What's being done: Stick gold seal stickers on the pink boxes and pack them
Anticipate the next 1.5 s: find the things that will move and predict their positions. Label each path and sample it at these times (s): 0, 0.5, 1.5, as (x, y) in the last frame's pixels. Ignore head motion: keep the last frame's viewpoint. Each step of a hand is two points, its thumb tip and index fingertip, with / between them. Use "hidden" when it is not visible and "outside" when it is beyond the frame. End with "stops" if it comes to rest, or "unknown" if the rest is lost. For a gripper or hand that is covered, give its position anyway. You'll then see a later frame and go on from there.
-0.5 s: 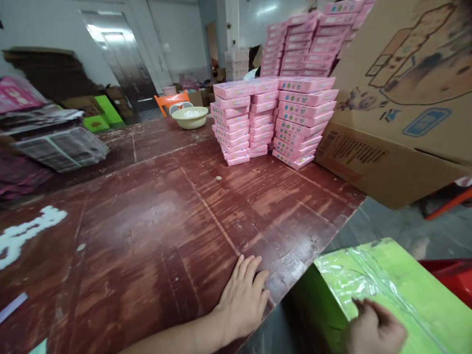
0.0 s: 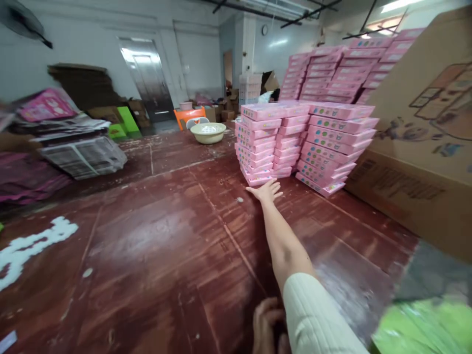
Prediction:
stack of ten pink boxes: (257, 146) (259, 147) outside
left hand: (279, 333)/(286, 315) (278, 326)/(278, 306) outside
right hand: (247, 187)/(276, 178) (250, 190)/(275, 178) (318, 341)/(332, 270)

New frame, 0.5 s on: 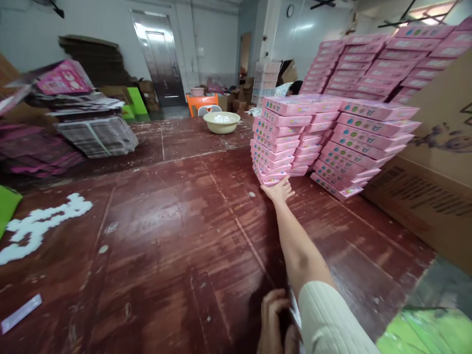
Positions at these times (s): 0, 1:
stack of ten pink boxes: (277, 143) outside
left hand: (289, 324)/(289, 305) outside
right hand: (261, 186)/(289, 176) (335, 345)/(351, 277)

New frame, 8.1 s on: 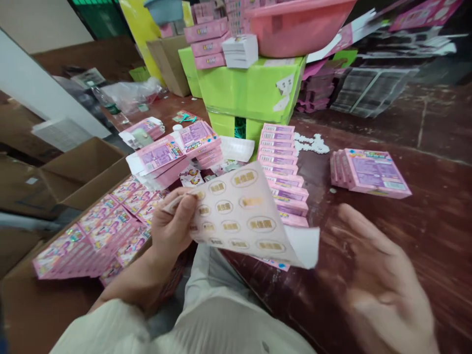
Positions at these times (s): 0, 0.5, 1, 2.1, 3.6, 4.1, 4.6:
sheet of gold seal stickers: (237, 214) (236, 234) (256, 247) (261, 280) (255, 269) (261, 274) (264, 298)
left hand: (190, 196)/(193, 197) (191, 218)/(192, 220) (227, 243)/(216, 214) (239, 263)/(239, 250) (251, 266)/(253, 263) (238, 253)/(236, 258) (249, 268)/(253, 259)
right hand: (330, 285)/(339, 228) (278, 257)/(288, 232) (288, 272)/(295, 248) (287, 275)/(287, 267) (265, 271)/(272, 274) (282, 278)/(284, 264) (405, 225)/(336, 219)

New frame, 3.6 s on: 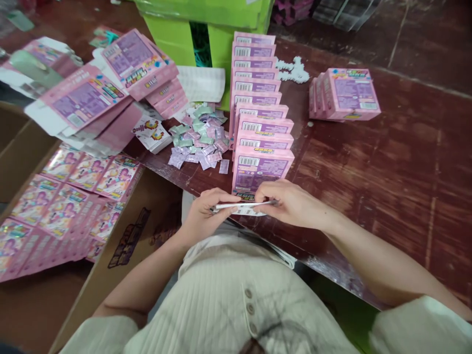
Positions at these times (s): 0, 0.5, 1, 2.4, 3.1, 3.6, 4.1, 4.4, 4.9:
sheet of gold seal stickers: (243, 207) (252, 211) (253, 230) (251, 218) (238, 214) (229, 201) (234, 182) (232, 177) (235, 166)
left hand: (238, 207)/(240, 204) (223, 199)/(221, 205) (237, 210)/(240, 201) (243, 208)/(253, 176) (223, 203)/(216, 163) unknown
right hand: (252, 208)/(259, 209) (270, 209)/(269, 198) (420, 109)/(330, 132) (269, 156)/(270, 163) (264, 156)/(263, 153) (280, 197)/(279, 195) (284, 165)/(278, 159) (271, 134)/(269, 133) (267, 133)/(262, 135)

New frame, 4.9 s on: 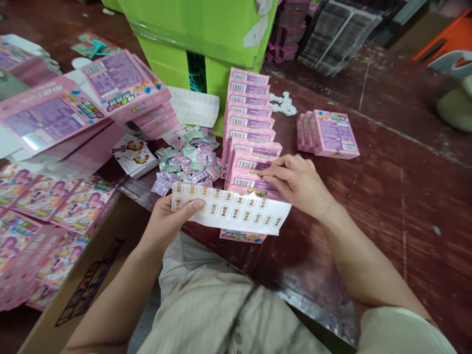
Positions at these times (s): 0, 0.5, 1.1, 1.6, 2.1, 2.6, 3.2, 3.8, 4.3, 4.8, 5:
sheet of gold seal stickers: (230, 209) (231, 196) (242, 186) (239, 180) (250, 164) (245, 157) (255, 149) (255, 131) (251, 130) (257, 127) (257, 130)
left hand: (200, 204)/(199, 197) (202, 189)/(203, 183) (213, 175)/(214, 175) (210, 171)/(211, 172) (223, 149)/(223, 154) (212, 135)/(218, 146) (222, 122)/(224, 140) (223, 99)/(225, 117) (220, 99)/(222, 115) (227, 102)/(221, 120) (226, 102)/(222, 120)
right hand: (265, 179)/(259, 177) (260, 161)/(263, 161) (261, 169)/(259, 170) (257, 142)/(257, 135) (256, 138)/(255, 141) (251, 127)/(251, 123) (252, 112)/(256, 113) (251, 103)/(251, 112) (249, 102)/(252, 99) (241, 93)/(245, 99) (246, 86)/(251, 88)

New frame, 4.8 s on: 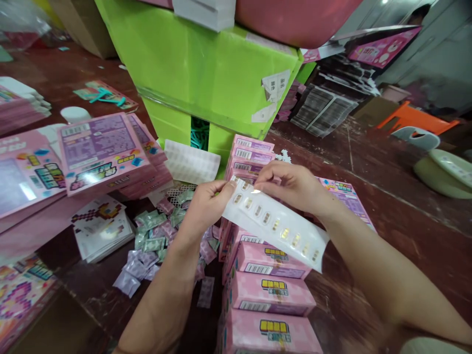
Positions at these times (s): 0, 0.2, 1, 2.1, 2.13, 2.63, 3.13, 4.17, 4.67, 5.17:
stack of ten pink boxes: (262, 254) (262, 254) (262, 254) (262, 254) (262, 254) (262, 254) (262, 254) (280, 282) outside outside
sheet of gold seal stickers: (274, 222) (274, 224) (273, 220) (275, 229) (276, 229) (279, 219) (282, 227) outside outside hidden
left hand: (237, 183)/(227, 202) (235, 182)/(228, 201) (236, 181)/(228, 199) (242, 181)/(235, 204) (243, 181)/(235, 204) (245, 176)/(243, 200) (245, 180)/(240, 204) outside outside unknown
right hand: (256, 182)/(259, 184) (258, 164)/(262, 165) (250, 182)/(251, 182) (251, 182)/(252, 181) (253, 179)/(252, 178) (271, 143)/(274, 141) (256, 144)/(260, 142) (250, 160)/(253, 157) (238, 175)/(250, 182) outside

